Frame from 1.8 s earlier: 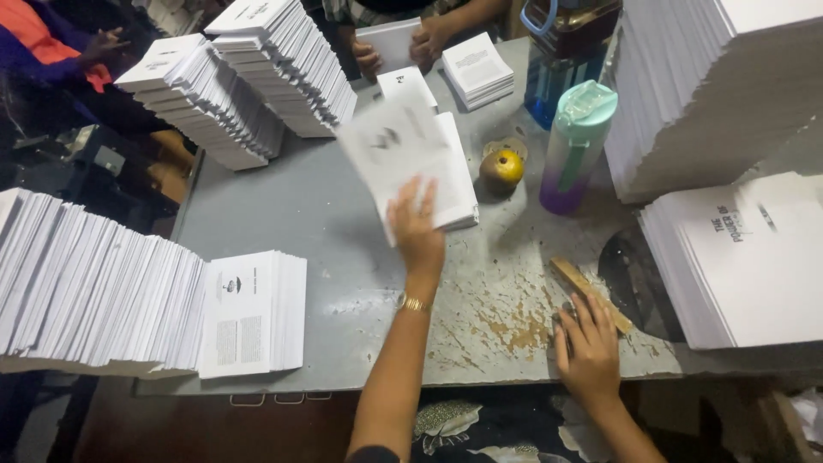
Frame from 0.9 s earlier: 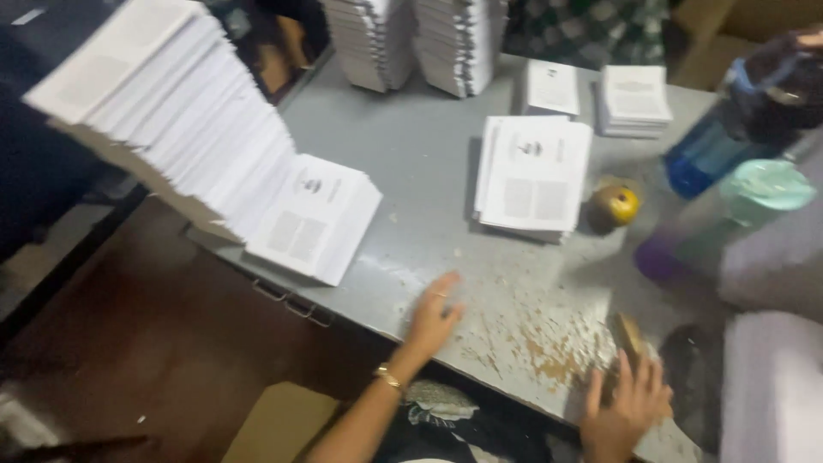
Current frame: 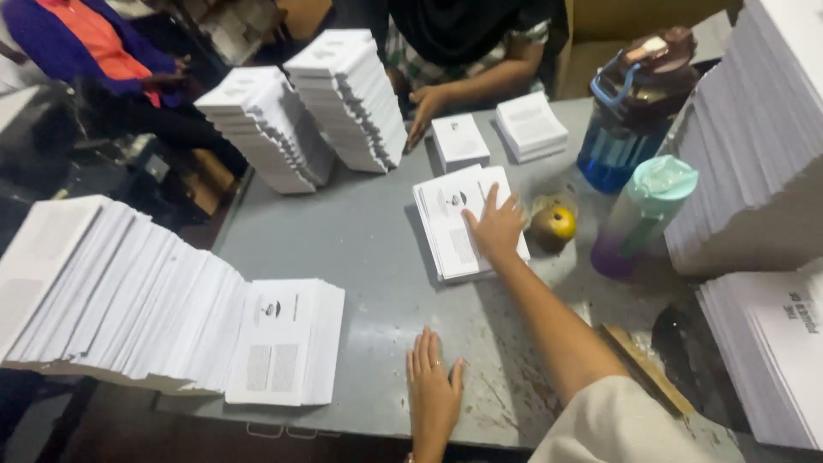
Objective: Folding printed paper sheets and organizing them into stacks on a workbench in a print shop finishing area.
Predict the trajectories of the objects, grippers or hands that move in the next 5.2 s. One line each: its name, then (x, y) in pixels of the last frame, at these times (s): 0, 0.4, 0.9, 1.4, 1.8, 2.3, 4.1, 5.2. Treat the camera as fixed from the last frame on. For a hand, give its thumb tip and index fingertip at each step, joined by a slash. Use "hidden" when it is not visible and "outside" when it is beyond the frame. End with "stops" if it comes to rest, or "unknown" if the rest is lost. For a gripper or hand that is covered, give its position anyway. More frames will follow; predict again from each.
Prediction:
thick stack of folded printed sheets: (468, 224) (463, 279) (473, 442) (515, 389) (531, 354) (530, 372) (523, 355) (529, 364)
left hand: (461, 359)/(435, 334) (379, 387)/(418, 382) (446, 450)/(450, 437) (484, 446)/(474, 419) (506, 412)/(458, 341) (525, 435)/(448, 335) (523, 404)/(462, 346) (514, 409)/(461, 342)
right hand: (464, 210)/(497, 184) (455, 267)/(473, 226) (483, 431)/(493, 386) (547, 416)/(564, 379) (556, 388)/(571, 339) (555, 435)/(592, 317) (656, 397)/(595, 317) (645, 408)/(585, 313)

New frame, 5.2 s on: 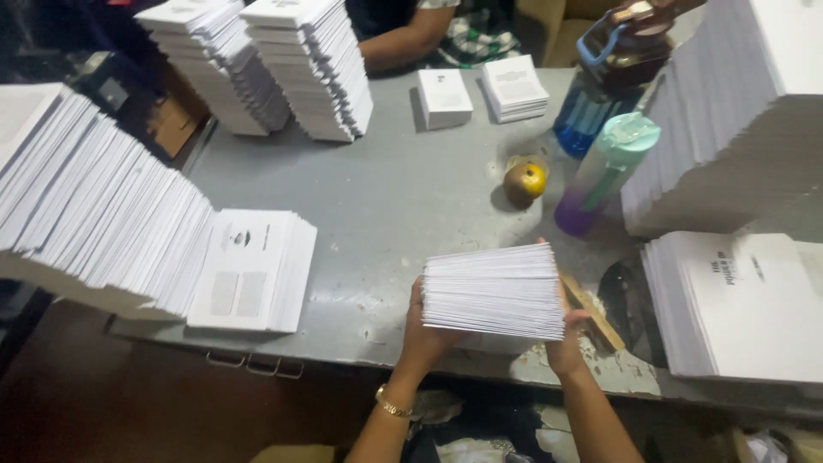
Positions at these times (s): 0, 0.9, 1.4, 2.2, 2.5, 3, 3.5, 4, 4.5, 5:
thick stack of folded printed sheets: (492, 293) (492, 291) (493, 293) (447, 228) (451, 200) (461, 182) (464, 180) (446, 197) (429, 264) (431, 332)
left hand: (476, 325)/(433, 270) (475, 327)/(435, 269) (466, 319)/(444, 281) (425, 234)/(411, 238) (433, 206)/(414, 212) (427, 182)/(413, 194) (445, 183)/(420, 187) (424, 211)/(408, 210) (414, 275)/(390, 263) (415, 303)/(430, 295)
right hand: (590, 316)/(548, 247) (548, 351)/(545, 264) (520, 335)/(527, 300) (472, 245)/(491, 251) (484, 218)/(501, 221) (484, 226)/(504, 212) (483, 231)/(504, 214) (493, 218)/(498, 223) (497, 211)/(483, 210) (493, 322)/(490, 253)

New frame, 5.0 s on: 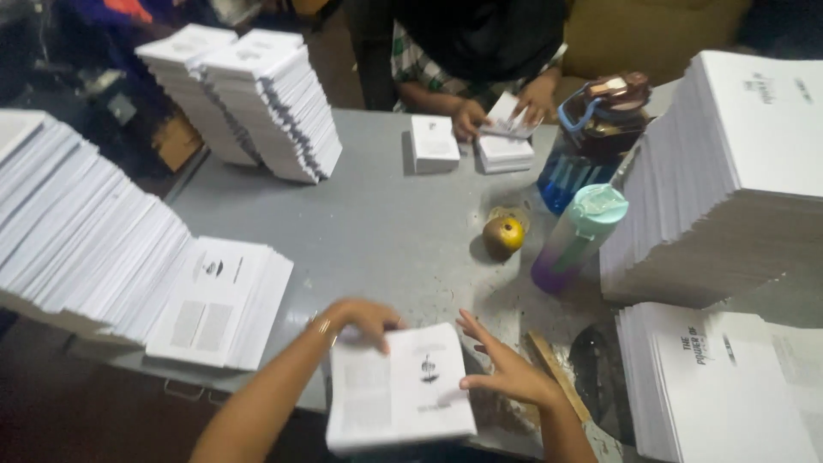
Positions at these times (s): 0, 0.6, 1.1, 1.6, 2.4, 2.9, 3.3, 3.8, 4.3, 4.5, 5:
thick stack of folded printed sheets: (397, 388) (423, 313) (422, 304) (441, 243) (444, 226) stops
folded printed sheet with umbrella illustration: hidden hidden hidden hidden hidden hidden (205, 302) (205, 302) (206, 298) (194, 301) (390, 386)
left hand: (385, 355)/(402, 347) (426, 282)/(437, 258) (452, 385)/(381, 340) (410, 297)/(387, 261) (413, 278)/(395, 257) (407, 275)/(394, 258) (389, 319)/(371, 294) (237, 326)/(220, 322) (226, 328)/(230, 330) (202, 354)/(215, 323) (441, 455)/(435, 417)
right hand: (456, 388)/(462, 311) (467, 362)/(482, 328) (468, 349)/(481, 323) (470, 294)/(475, 281) (473, 280)/(475, 262) (456, 294)/(472, 263) (469, 380)/(483, 348) (471, 386)/(470, 366) (469, 390)/(470, 364) (466, 389)/(467, 367) (456, 411)/(450, 384)

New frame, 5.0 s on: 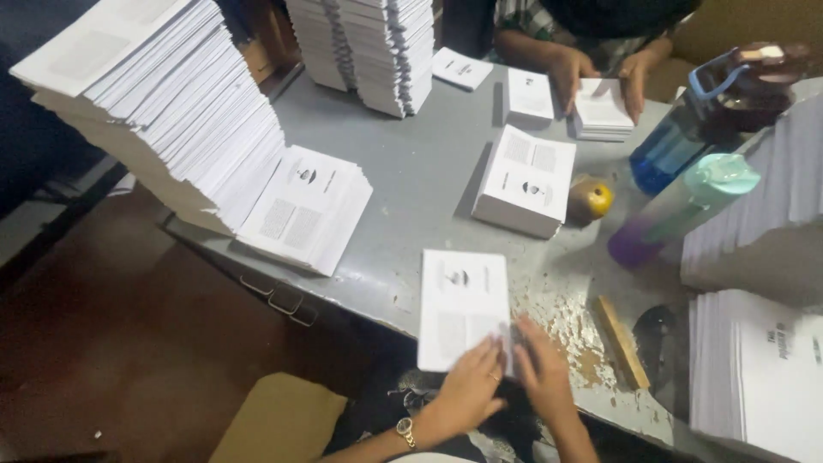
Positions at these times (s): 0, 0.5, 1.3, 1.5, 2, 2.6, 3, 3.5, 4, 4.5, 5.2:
folded printed sheet with umbrella illustration: (464, 311) (469, 315) (524, 308) (495, 305) (488, 317) (499, 331) (498, 332) (506, 338) (506, 334) (508, 341) (510, 341)
left hand: (496, 384)/(498, 350) (462, 292)/(445, 251) (534, 329)/(526, 291) (531, 331)/(534, 295) (457, 338)/(450, 334) (459, 328)/(467, 325) (465, 343)/(466, 337) (468, 339)/(459, 331) (456, 346)/(453, 338) (454, 349)/(444, 348) (458, 350)/(450, 346)
right hand: (521, 348)/(519, 323) (482, 382)/(493, 349) (557, 363)/(553, 360) (531, 362)/(537, 355) (522, 354)/(513, 333) (534, 381)/(525, 352) (551, 378)/(553, 345) (538, 364)/(550, 349) (550, 362)/(559, 354) (562, 367)/(560, 359) (572, 372)/(573, 357)

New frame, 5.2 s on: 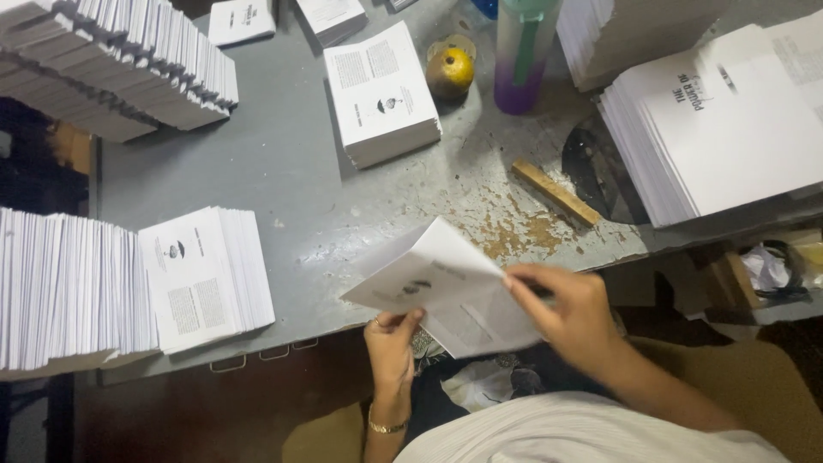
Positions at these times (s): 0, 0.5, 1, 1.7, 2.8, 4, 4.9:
folded printed sheet with umbrella illustration: (445, 289) (438, 239) (435, 237) (432, 230) (433, 234) stops
wooden creasing block: (557, 193) (557, 193) (557, 193) (557, 193) (557, 193) (523, 269) (568, 180)
left hand: (423, 309)/(414, 310) (400, 251)/(387, 248) (401, 254)/(385, 249) (396, 249)/(367, 225) (443, 260)/(465, 235) (457, 260)/(440, 220) (468, 271)/(454, 222)
right hand: (510, 284)/(504, 269) (476, 225)/(477, 217) (470, 229)/(471, 217) (473, 219)/(476, 207) (470, 212)/(470, 213) (504, 283)/(502, 282) (510, 168)/(486, 143)

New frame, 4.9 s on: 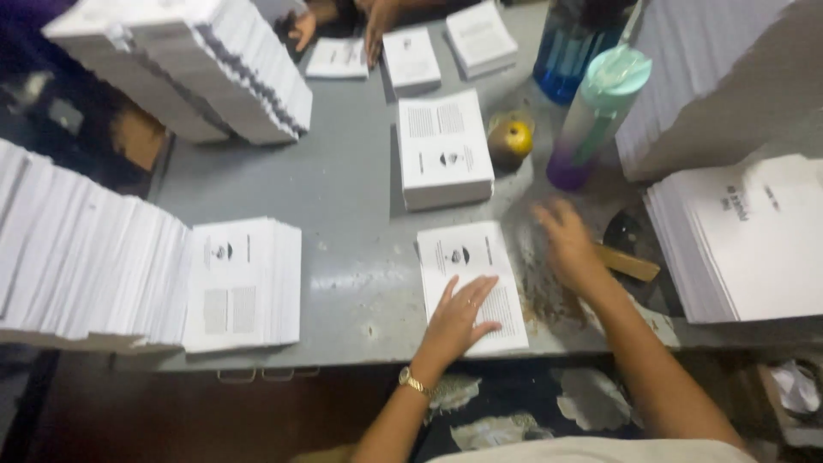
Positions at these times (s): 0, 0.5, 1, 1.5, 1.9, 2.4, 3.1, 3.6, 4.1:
folded printed sheet with umbrella illustration: (471, 287) (473, 290) (472, 289) (472, 289) (467, 301) (404, 159) (441, 140) stops
wooden creasing block: (617, 261) (617, 261) (558, 295) (538, 213) (549, 224) stops
left hand: (502, 326)/(496, 276) (504, 329)/(499, 279) (503, 328)/(497, 278) (503, 329)/(499, 280) (486, 382)/(476, 318) (395, 233)/(400, 188) (476, 185)/(459, 154) (262, 294)/(246, 287) (264, 305)/(248, 302)
right hand: (554, 236)/(535, 209) (521, 201)/(510, 199) (540, 306)/(523, 300) (512, 209)/(502, 208) (551, 291)/(557, 254) (570, 302)/(568, 282) (570, 301)/(564, 285) (568, 292)/(570, 272) (568, 294)/(568, 275)

